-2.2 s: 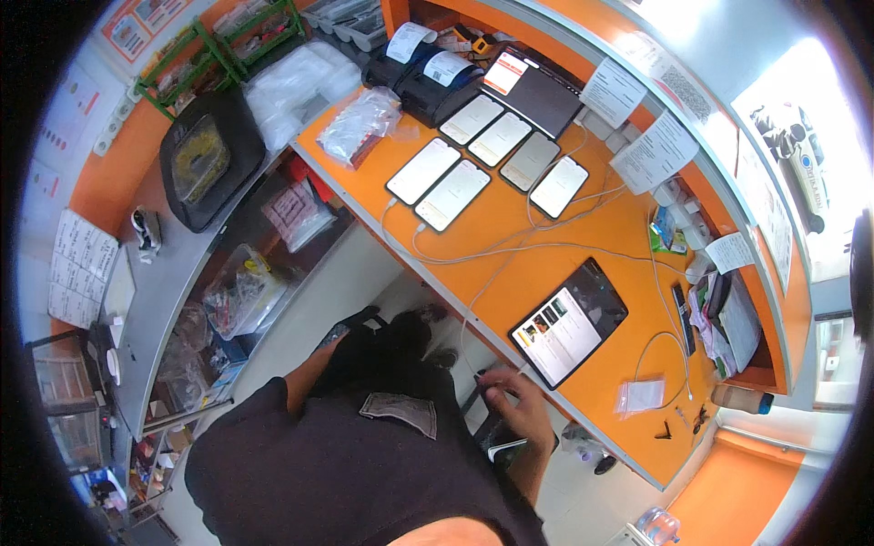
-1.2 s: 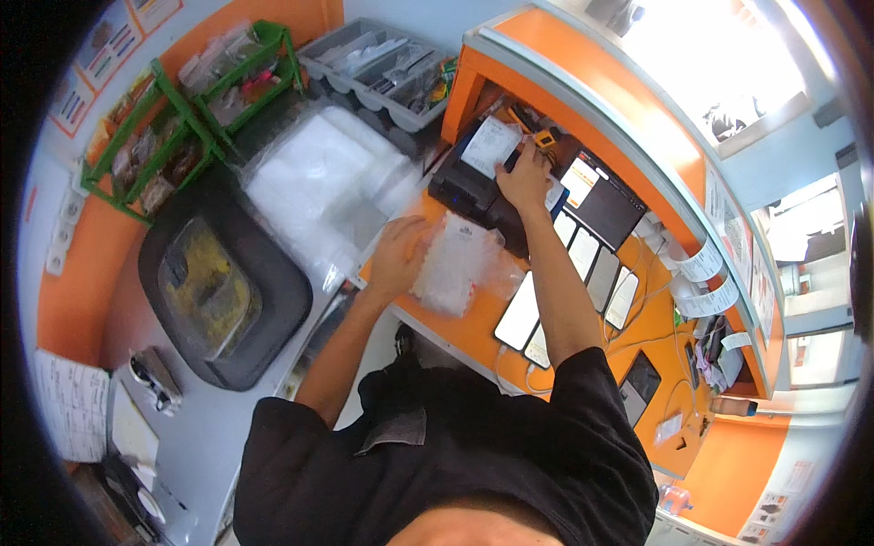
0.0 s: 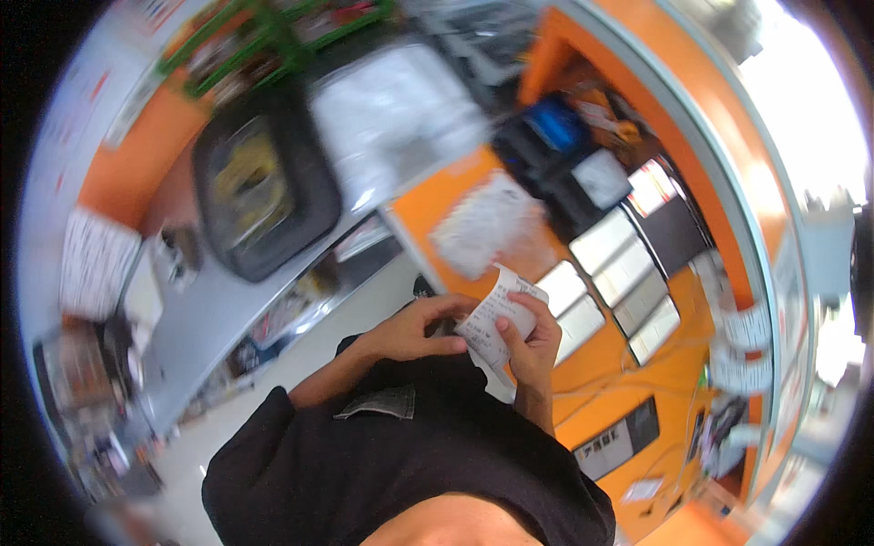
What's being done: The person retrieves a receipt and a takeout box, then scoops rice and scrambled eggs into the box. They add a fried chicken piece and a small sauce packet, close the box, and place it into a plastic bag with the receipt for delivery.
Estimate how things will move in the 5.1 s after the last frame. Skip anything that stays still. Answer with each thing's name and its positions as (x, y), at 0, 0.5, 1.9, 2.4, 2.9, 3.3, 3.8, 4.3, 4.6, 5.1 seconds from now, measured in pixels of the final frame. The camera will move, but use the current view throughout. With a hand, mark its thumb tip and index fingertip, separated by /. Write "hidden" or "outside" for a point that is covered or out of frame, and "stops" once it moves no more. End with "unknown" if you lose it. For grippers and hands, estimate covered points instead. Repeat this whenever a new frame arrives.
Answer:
white printed receipt: (500, 315) (255, 293) (118, 394) (113, 433) hidden hidden hidden hidden hidden hidden
left hand: (466, 346)/(478, 315) (308, 337)/(313, 313) (182, 425)/(181, 413) (123, 426)/(119, 416) unknown
right hand: (497, 323)/(507, 297) (276, 269)/(255, 235) (125, 380)/(106, 379) (132, 424)/(125, 423) unknown

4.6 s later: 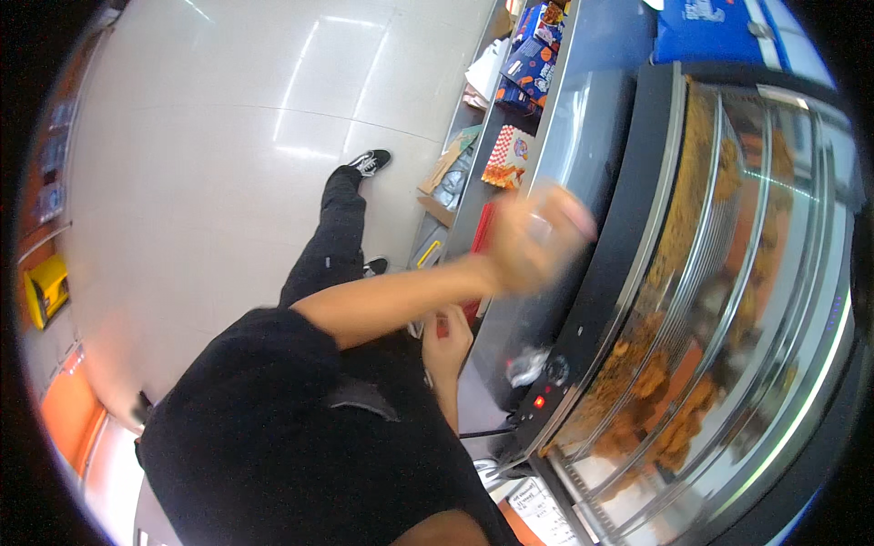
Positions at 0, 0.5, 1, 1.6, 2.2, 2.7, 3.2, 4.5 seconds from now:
blue and pink paper takeout box: (509, 157) (509, 157) (522, 159) (474, 115) (476, 437) (480, 407) stops
left hand: (576, 221)/(578, 231) (524, 191)/(506, 174) (509, 184)/(498, 174) (433, 135)/(443, 124) (463, 362)/(491, 369) (404, 127)/(416, 118) outside unknown
right hand: (430, 313)/(433, 304) (521, 218)/(570, 211) (518, 214)/(561, 205) (526, 203)/(546, 203) (439, 426)/(458, 433) (492, 315)/(514, 335) (536, 53)/(532, 63) (751, 82)/(755, 81)

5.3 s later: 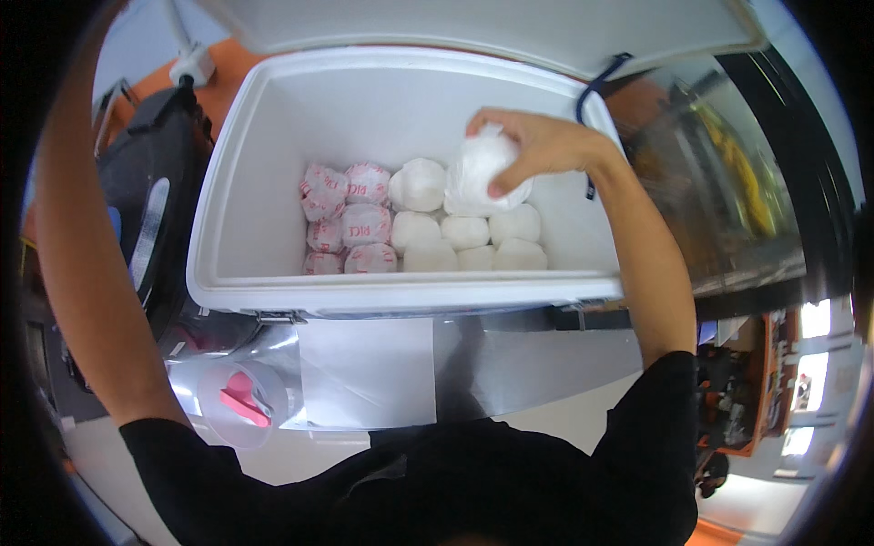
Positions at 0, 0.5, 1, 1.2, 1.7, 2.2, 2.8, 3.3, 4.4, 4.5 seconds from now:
blue and pink paper takeout box: (705, 321) (705, 321) (705, 321) (705, 321) (696, 320) (712, 344) (708, 342) (707, 338) (714, 328) (714, 328)
blue cooler lid: hidden (454, 110) (655, 251) hidden hidden hidden hidden hidden hidden hidden
rice portion wrapped in white paper: (482, 173) (602, 433) (619, 428) (632, 422) (661, 423) (719, 368) (708, 359) (709, 358) (698, 328) (697, 327)
right hand: (500, 198)/(478, 145) (624, 437)/(599, 400) (636, 429)/(627, 414) (647, 424)/(638, 412) (671, 429)/(667, 418) (728, 366)/(719, 357) (711, 359)/(704, 345) (711, 355)/(706, 339) (700, 333)/(703, 319) (700, 332)/(703, 318)

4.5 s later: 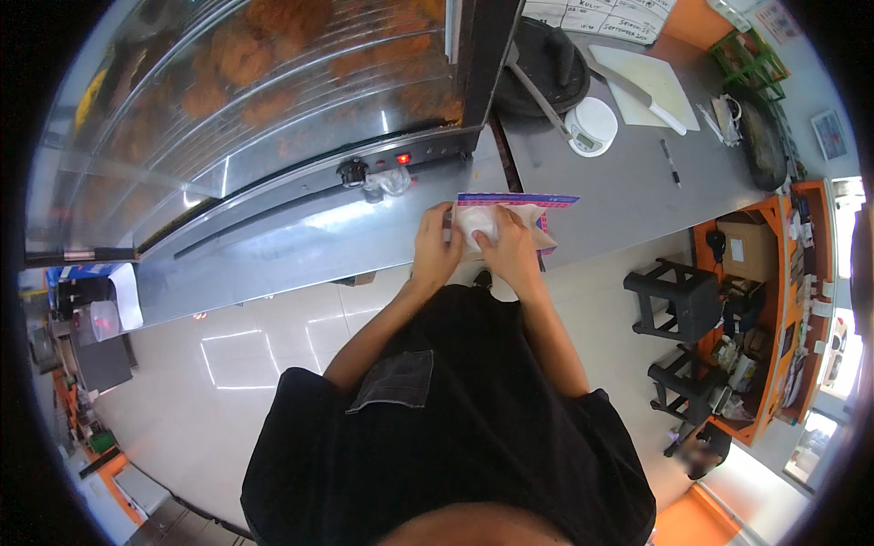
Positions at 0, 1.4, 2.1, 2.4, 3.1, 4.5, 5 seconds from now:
left hand: (458, 228)/(449, 205) (432, 260)/(434, 255) (393, 240)/(397, 230) (386, 256)/(394, 241) (381, 235)/(385, 232) (387, 247)/(388, 252) (414, 263)/(409, 257)
right hand: (479, 235)/(493, 206) (478, 243)/(486, 244) (440, 276)/(405, 272) (411, 274)/(399, 208) (414, 237)/(425, 214) (393, 251)/(385, 228) (401, 233)/(401, 191)

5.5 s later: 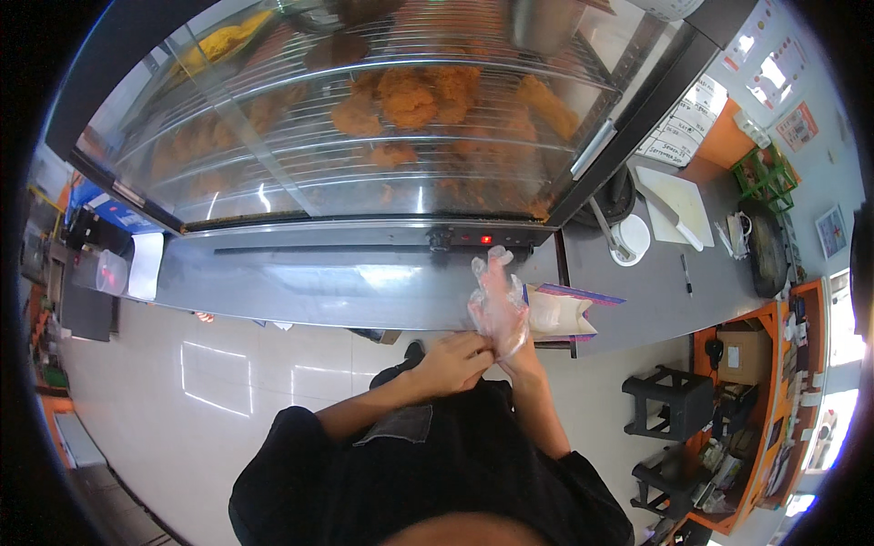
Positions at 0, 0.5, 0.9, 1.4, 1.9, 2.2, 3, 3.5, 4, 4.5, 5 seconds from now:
blue and pink paper takeout box: (563, 311) (563, 311) (563, 311) (563, 311) (563, 311) (563, 311) (563, 311) (563, 311) (563, 311) (563, 311) (522, 272)
rice portion wrapped in white paper: (545, 314) (545, 314) (545, 314) (545, 314) (545, 314) (545, 314) (545, 314) (545, 314) (545, 314) (545, 314) (509, 281)
sliding glass warmer door: (417, 109) (417, 109) (377, 104) (233, 121) (229, 123) (260, 118) (355, 99) (370, 98) (437, 102) (453, 102) (336, 120)
fried chicken piece: (392, 153) (392, 153) (392, 153) (392, 165) (432, 172) (500, 263) (568, 302) (569, 300) (577, 301) (588, 310) (531, 275)
left hand: (485, 361)/(487, 357) (490, 332)/(490, 326) (416, 277)/(415, 273) (349, 201)/(340, 174) (342, 201)/(322, 161) (363, 199)/(340, 154) (470, 214)/(468, 173) (494, 219)/(495, 185) (543, 229)/(553, 200) (548, 245)/(545, 210) (494, 296)/(485, 292)
right hand: (514, 303)/(499, 263) (550, 231)/(569, 202) (530, 184)/(562, 156) (396, 181)/(390, 163) (467, 167)/(461, 157) (526, 270)/(516, 248) (573, 302)/(577, 301) (559, 299)/(566, 294) (562, 322)/(568, 313) (573, 381)/(575, 379) (626, 392)/(627, 383)

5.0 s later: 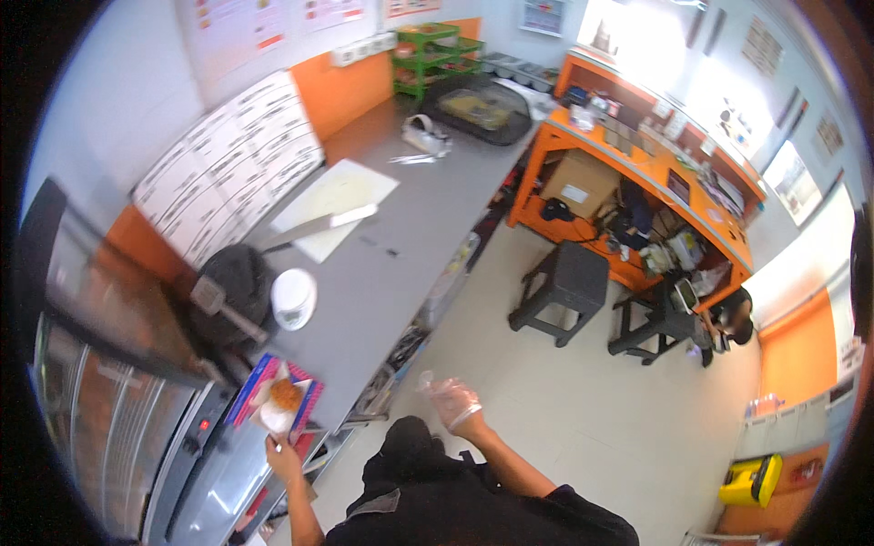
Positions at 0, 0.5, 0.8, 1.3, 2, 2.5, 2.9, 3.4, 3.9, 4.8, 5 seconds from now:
blue and pink paper takeout box: (277, 400) (295, 384) (298, 386) (323, 311) stops
rice portion wrapped in white paper: (275, 416) (297, 384) (303, 369) hidden hidden hidden hidden hidden hidden hidden hidden
fried chicken piece: (285, 394) (306, 364) (312, 348) hidden hidden hidden hidden hidden hidden (347, 278) (347, 278)
red sauce packet: hidden hidden hidden hidden hidden (438, 89) (459, 102) (462, 164) (471, 156) (486, 159) (504, 193)
clear packet of green garnish: hidden hidden hidden hidden hidden hidden hidden hidden (445, 56) (495, 145) (499, 185)
left hand: (282, 433)/(281, 433) (308, 405)/(299, 410) (289, 412)/(278, 417) (429, 104)/(427, 100) (419, 94)/(417, 94) (435, 86)/(433, 88) (457, 99)/(451, 101) (465, 158)/(456, 167) (471, 151)/(464, 158) (486, 157)/(481, 163) (502, 189)/(495, 194)
right hand: (433, 398)/(428, 389) (509, 299)/(507, 297) (546, 223)/(545, 225) (519, 82)/(520, 81) (458, 51)/(459, 51) (464, 41)/(461, 44) (474, 35)/(465, 36) (458, 41)/(459, 43) (444, 58)/(444, 59) (496, 137)/(485, 136) (499, 181)/(488, 183)

